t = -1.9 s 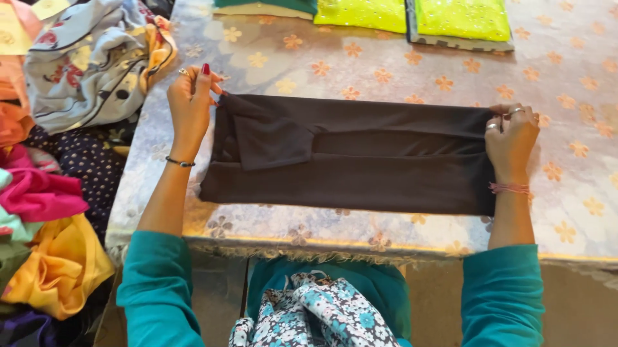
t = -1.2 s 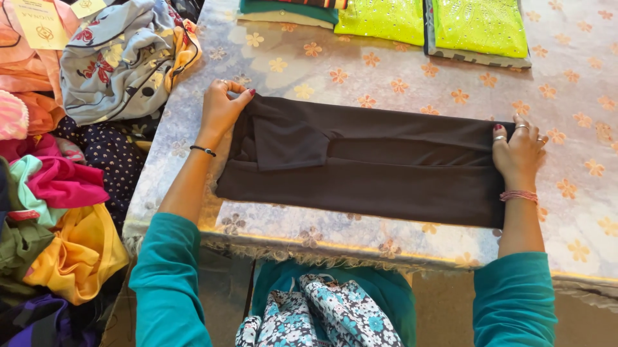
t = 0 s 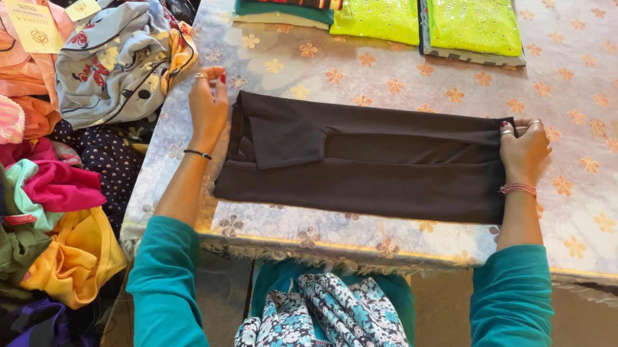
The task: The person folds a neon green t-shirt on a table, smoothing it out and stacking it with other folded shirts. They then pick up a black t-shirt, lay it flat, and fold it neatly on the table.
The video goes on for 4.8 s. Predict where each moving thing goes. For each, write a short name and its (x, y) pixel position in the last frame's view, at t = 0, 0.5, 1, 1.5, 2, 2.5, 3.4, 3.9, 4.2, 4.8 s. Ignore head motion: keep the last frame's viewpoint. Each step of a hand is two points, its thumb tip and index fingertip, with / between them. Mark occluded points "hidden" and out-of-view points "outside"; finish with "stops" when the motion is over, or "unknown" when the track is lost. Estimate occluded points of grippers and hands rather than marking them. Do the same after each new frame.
black t-shirt: (365, 157) (366, 158) (366, 158) (365, 158) (370, 161) (369, 158) (376, 164) (372, 166) (389, 166) (396, 164)
left hand: (222, 81)/(220, 73) (262, 109)/(253, 91) (264, 113)/(240, 78) (258, 112)/(255, 86) (274, 121)/(267, 89) (213, 104)/(216, 109) (253, 102)/(234, 95) (246, 96)/(233, 94) (285, 74)/(268, 70) (284, 78)/(290, 77)
right hand: (505, 125)/(516, 127) (507, 126)/(516, 127) (507, 121)/(516, 131) (503, 125)/(517, 129) (442, 140)/(456, 111) (459, 134)/(470, 114) (306, 182)/(307, 159) (229, 199)/(223, 187) (310, 175)/(305, 163) (355, 161)/(346, 154)

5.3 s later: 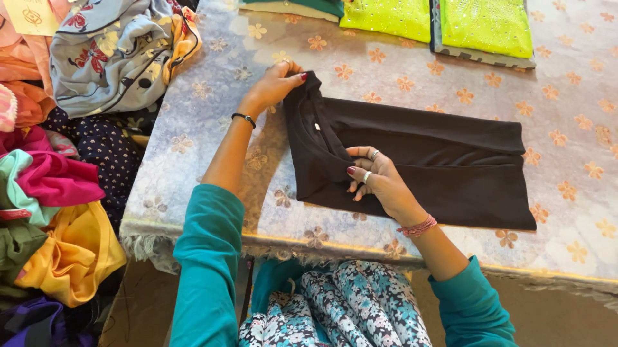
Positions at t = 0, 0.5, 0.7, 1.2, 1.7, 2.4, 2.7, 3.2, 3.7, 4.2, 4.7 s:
black t-shirt: (402, 162) (402, 160) (403, 160) (402, 161) (405, 160) (405, 160) (405, 160) (406, 159) (379, 158) (369, 161) (375, 156)
left hand: (302, 80)/(301, 80) (306, 70)/(311, 72) (301, 77)/(314, 71) (292, 71)/(297, 75) (288, 70)/(293, 84) (286, 63)/(287, 64) (286, 63)/(286, 69) (290, 74)/(301, 68) (237, 66)/(255, 51) (252, 82)/(233, 77) (247, 79)/(242, 75)
right hand: (350, 169)/(347, 154) (351, 169)/(347, 155) (351, 171)/(347, 156) (350, 171)/(347, 157) (351, 170)/(347, 156) (352, 169)/(349, 155) (352, 168)/(348, 154) (351, 168)/(348, 154) (257, 211)/(247, 187) (324, 149)/(325, 128) (361, 124)/(370, 103)

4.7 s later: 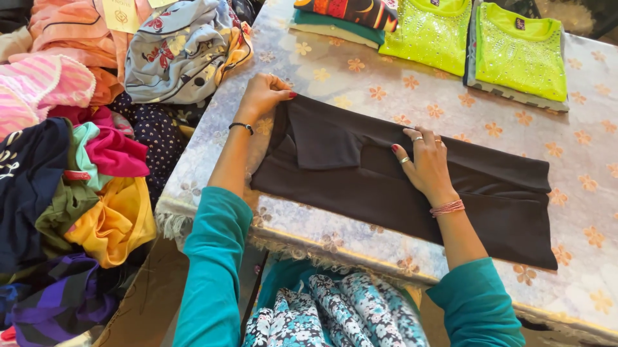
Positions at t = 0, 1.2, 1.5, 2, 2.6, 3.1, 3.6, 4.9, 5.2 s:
left hand: (293, 96)/(289, 92) (326, 120)/(327, 96) (327, 120)/(325, 93) (325, 117)/(316, 86) (314, 89)/(305, 78) (301, 88)/(288, 91) (302, 85)/(292, 87) (330, 141)/(322, 109) (367, 139)/(356, 106)
right hand: (396, 147)/(407, 128) (392, 150)/(404, 130) (393, 149)/(404, 130) (402, 148)/(414, 128) (515, 152)/(539, 149) (538, 161)/(545, 162) (543, 156)/(550, 163) (485, 197)/(507, 170) (428, 153)/(446, 125)

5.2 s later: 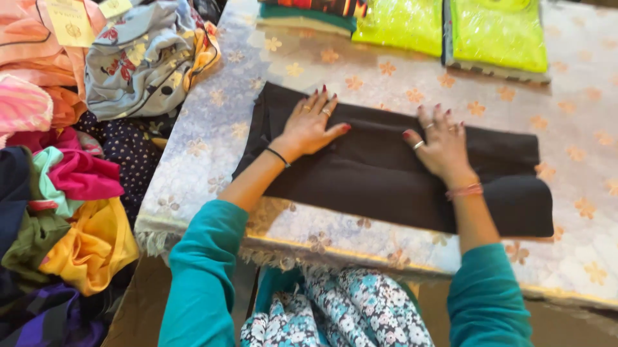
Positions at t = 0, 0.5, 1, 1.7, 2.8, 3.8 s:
black t-shirt: (394, 162) (384, 167) (376, 166) (361, 166) (330, 149) (328, 153)
left hand: (346, 128)/(332, 96) (316, 111)/(300, 82) (454, 200)/(461, 165) (514, 215)/(509, 202) (287, 148)/(290, 136) (272, 156)/(253, 123)
right hand: (408, 136)/(424, 105) (498, 126)/(525, 112) (548, 135)/(556, 149) (515, 145)/(517, 146) (298, 91)/(304, 81) (286, 96)/(290, 87)

